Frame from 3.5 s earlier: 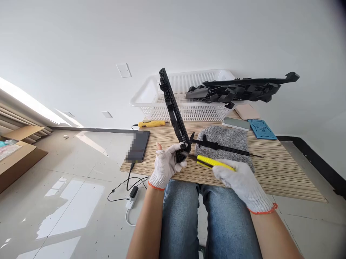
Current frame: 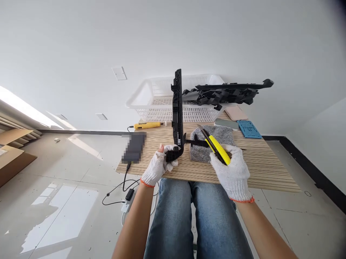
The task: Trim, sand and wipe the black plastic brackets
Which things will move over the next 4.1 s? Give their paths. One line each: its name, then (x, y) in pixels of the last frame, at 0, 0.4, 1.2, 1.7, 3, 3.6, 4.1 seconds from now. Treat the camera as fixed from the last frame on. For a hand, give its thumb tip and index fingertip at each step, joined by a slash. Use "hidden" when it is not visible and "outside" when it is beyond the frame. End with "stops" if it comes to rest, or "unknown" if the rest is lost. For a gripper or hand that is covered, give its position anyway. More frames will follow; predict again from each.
long black L-shaped plastic bracket: (178, 117) (178, 117) (176, 116) (175, 117) (174, 118) (171, 118) (167, 118)
yellow utility knife: (216, 147) (201, 162) (204, 161) (205, 160) (200, 158) (193, 165) (197, 160)
right hand: (210, 153)/(218, 147) (198, 163)/(197, 158) (198, 164)/(196, 159) (200, 163)/(199, 160) (196, 164)/(195, 160) (190, 166)/(191, 164) (193, 163)/(194, 162)

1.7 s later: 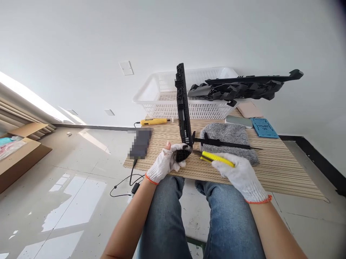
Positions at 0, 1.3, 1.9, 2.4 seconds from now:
long black L-shaped plastic bracket: (183, 113) (182, 113) (179, 113) (174, 113)
yellow utility knife: (214, 158) (209, 156) (200, 163) (205, 158)
right hand: (209, 161)/(207, 158) (204, 162)/(203, 158) (198, 165)/(198, 162) (201, 161)/(201, 160)

